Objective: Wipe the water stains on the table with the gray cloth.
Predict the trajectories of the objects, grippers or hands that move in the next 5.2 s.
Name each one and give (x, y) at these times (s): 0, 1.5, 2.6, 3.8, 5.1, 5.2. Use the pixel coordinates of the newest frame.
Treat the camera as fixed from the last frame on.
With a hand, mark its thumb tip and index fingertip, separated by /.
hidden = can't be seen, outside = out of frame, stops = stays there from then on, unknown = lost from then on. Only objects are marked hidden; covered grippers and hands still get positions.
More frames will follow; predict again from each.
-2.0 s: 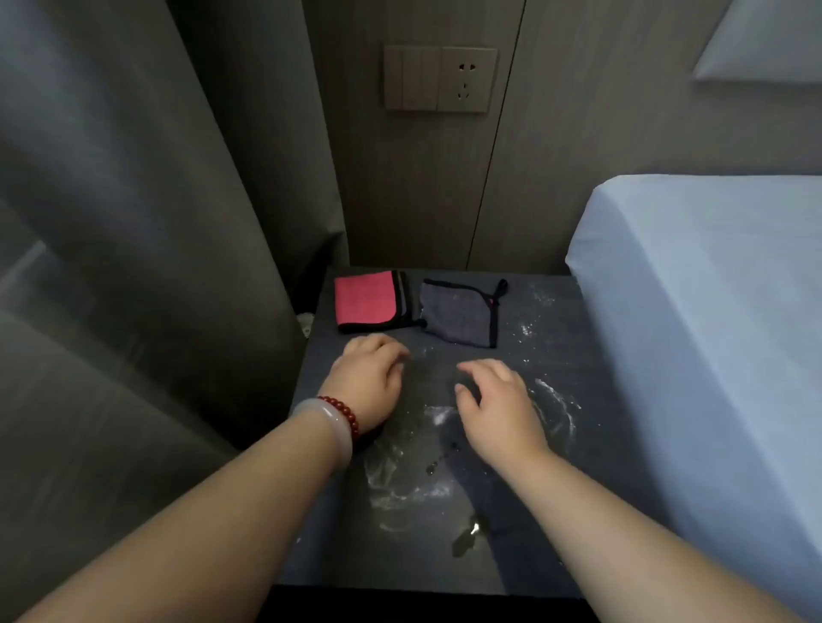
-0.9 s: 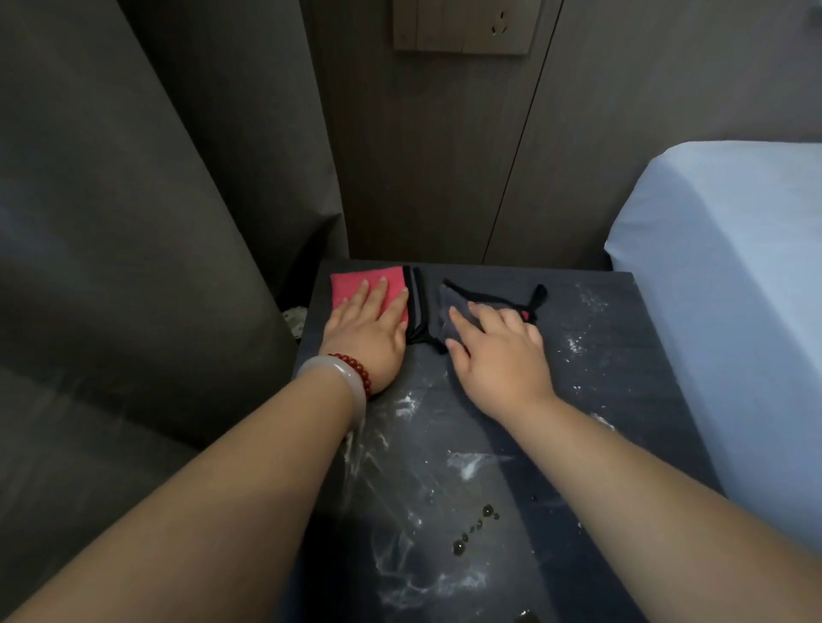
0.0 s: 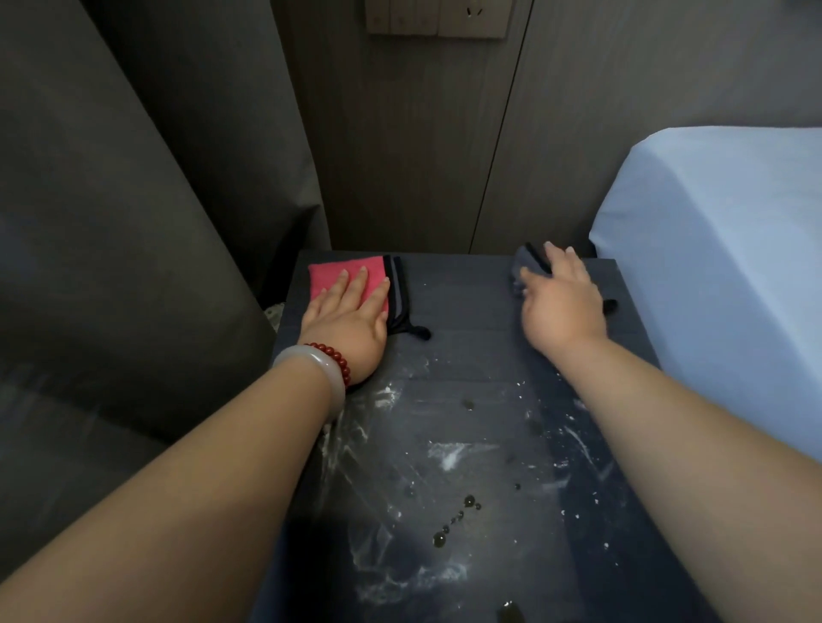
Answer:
gray cloth with black trim: (550, 280) (481, 292) (579, 356) (621, 369) (657, 366) (643, 375)
right hand: (536, 289)/(530, 264) (471, 301)/(458, 267) (565, 370)/(560, 322) (603, 388)/(600, 338) (657, 404)/(632, 353) (638, 399)/(615, 359)

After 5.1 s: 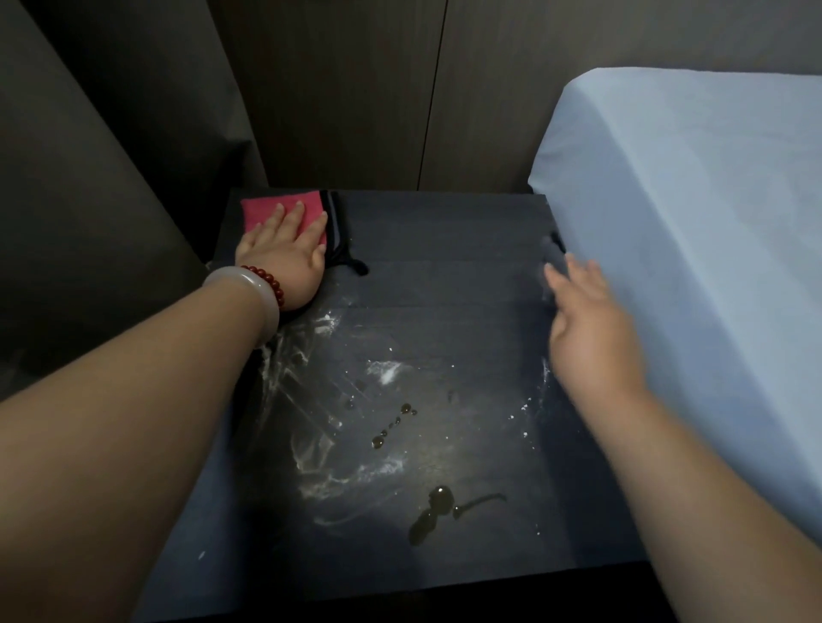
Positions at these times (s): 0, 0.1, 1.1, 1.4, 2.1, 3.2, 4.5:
gray cloth with black trim: (570, 277) (561, 291) (477, 369) (503, 394) (419, 445) (424, 391) (469, 216)
right hand: (571, 313)/(551, 271) (558, 314)/(540, 281) (502, 417)/(463, 372) (515, 436)/(482, 395) (441, 499)/(404, 445) (437, 435)/(402, 385) (471, 236)/(455, 203)

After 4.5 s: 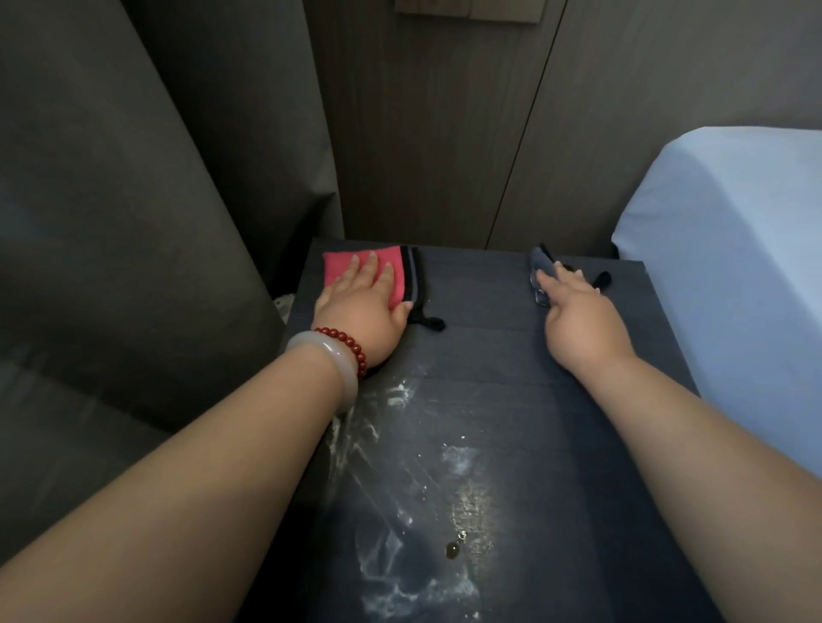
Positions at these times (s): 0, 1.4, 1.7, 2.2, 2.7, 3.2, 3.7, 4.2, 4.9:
gray cloth with black trim: (557, 281) (538, 430) (539, 428) (540, 412) (351, 256) (379, 255) (333, 257) (422, 396) (352, 259)
pink cloth with black trim: (369, 280) (434, 273) (489, 285) stops
left hand: (407, 296)/(387, 255) (455, 274)/(451, 247) (527, 300)/(509, 266) (356, 330)/(350, 293) (353, 335)/(349, 296) (351, 341)/(349, 310) (342, 339)/(309, 282) (341, 354)/(323, 316) (343, 426)/(323, 361)
right hand: (559, 304)/(542, 267) (564, 471)/(517, 426) (563, 472)/(519, 424) (564, 453)/(520, 403) (366, 267)/(336, 248) (395, 269)/(364, 247) (343, 274)/(312, 239) (459, 432)/(403, 397) (364, 273)/(342, 229)

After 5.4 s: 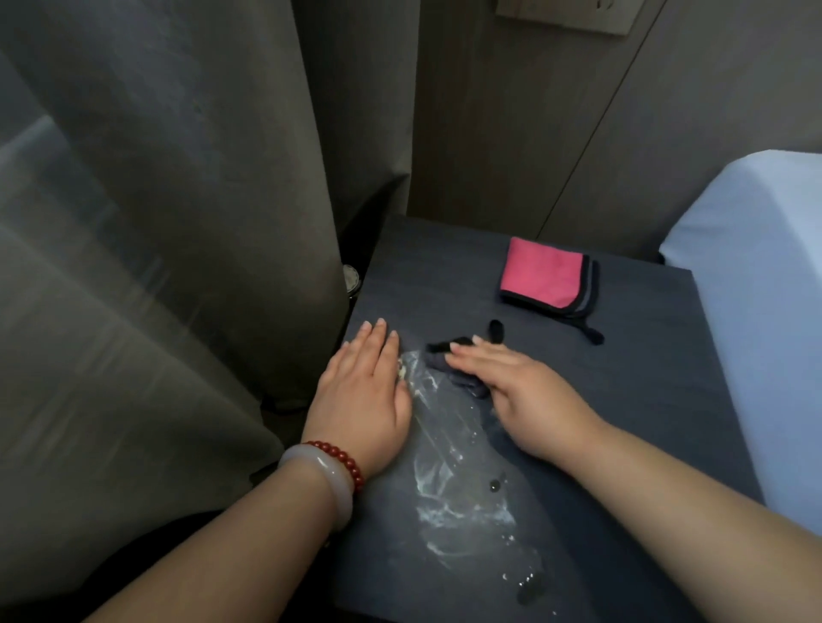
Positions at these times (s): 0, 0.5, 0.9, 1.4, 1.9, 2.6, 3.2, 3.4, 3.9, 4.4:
gray cloth with black trim: (465, 366) (570, 377) (574, 381) (575, 381) (475, 378) (480, 360) (518, 388) (520, 387) (511, 390) (377, 330)
pink cloth with black trim: (547, 276) (547, 276) (546, 278) (431, 247) stops
left hand: (406, 373)/(397, 321) (471, 336)/(466, 287) (541, 289)/(551, 263) (430, 258)/(439, 231) (433, 262)/(440, 250) (434, 263)/(449, 238) (388, 365)/(381, 317) (390, 436)/(372, 378) (375, 475)/(354, 410) (374, 483)/(356, 412)
right hand: (500, 386)/(449, 359) (580, 414)/(558, 361) (579, 413)/(560, 364) (581, 415)/(561, 366) (503, 401)/(457, 364) (505, 386)/(466, 345) (550, 413)/(508, 376) (548, 411)/(506, 376) (531, 414)/(495, 371) (405, 342)/(367, 316)

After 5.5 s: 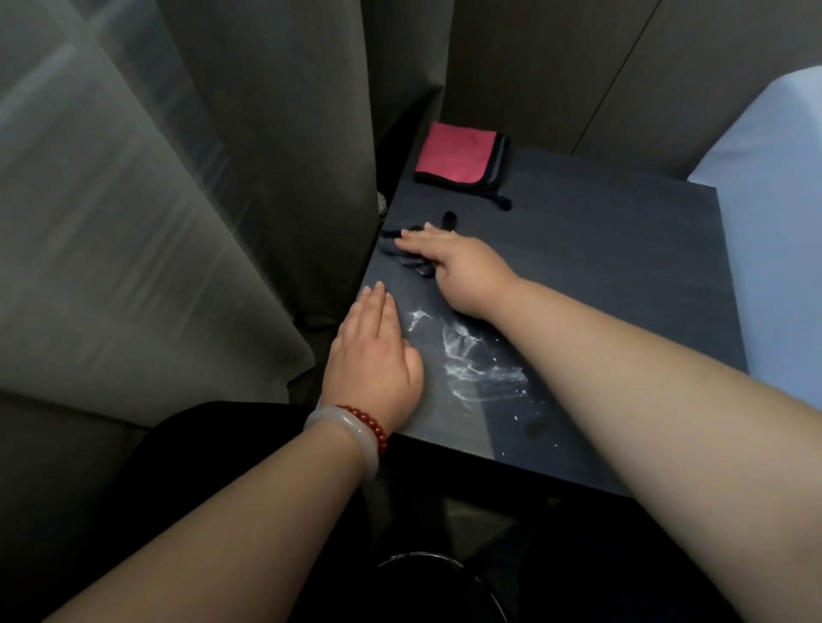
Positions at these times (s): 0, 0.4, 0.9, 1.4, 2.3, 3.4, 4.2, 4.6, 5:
gray cloth with black trim: (417, 251) (460, 285) (464, 329) (548, 330) (440, 283) (605, 370) (494, 363) (524, 373) (445, 356)
left hand: (403, 335)/(387, 281) (404, 336)/(387, 286) (407, 330)/(385, 278) (407, 335)/(389, 287) (407, 331)/(388, 283) (404, 333)/(391, 290) (401, 332)/(395, 293) (440, 219)/(450, 197) (446, 219)/(468, 198)
right hand: (443, 263)/(401, 238) (500, 299)/(448, 278) (510, 342)/(450, 332) (568, 358)/(536, 320) (477, 296)/(426, 283) (611, 410)/(593, 353) (493, 404)/(481, 338) (528, 417)/(516, 350) (459, 388)/(427, 339)

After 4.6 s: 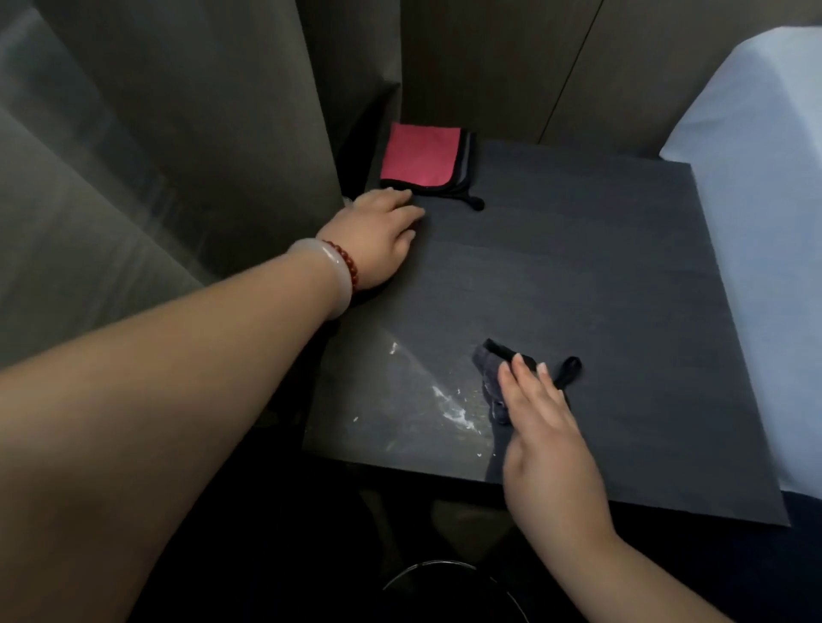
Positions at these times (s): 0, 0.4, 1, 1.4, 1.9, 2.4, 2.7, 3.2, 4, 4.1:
gray cloth with black trim: (515, 384) (431, 378) (374, 392) (395, 447) (455, 440) (492, 472) (476, 463) (501, 475) (547, 405) (532, 401)
left hand: (411, 229)/(419, 203) (417, 227)/(438, 202) (422, 224)/(442, 201) (421, 224)/(442, 202) (421, 225)/(442, 202) (432, 262)/(428, 221) (449, 291)/(440, 249) stops
right hand: (525, 430)/(505, 362) (449, 411)/(410, 361) (409, 404)/(354, 380) (434, 455)/(375, 456) (492, 443)/(439, 451) (523, 486)/(473, 476) (500, 488)/(453, 461) (506, 509)/(477, 479) (566, 421)/(529, 398) (554, 391)/(522, 360)

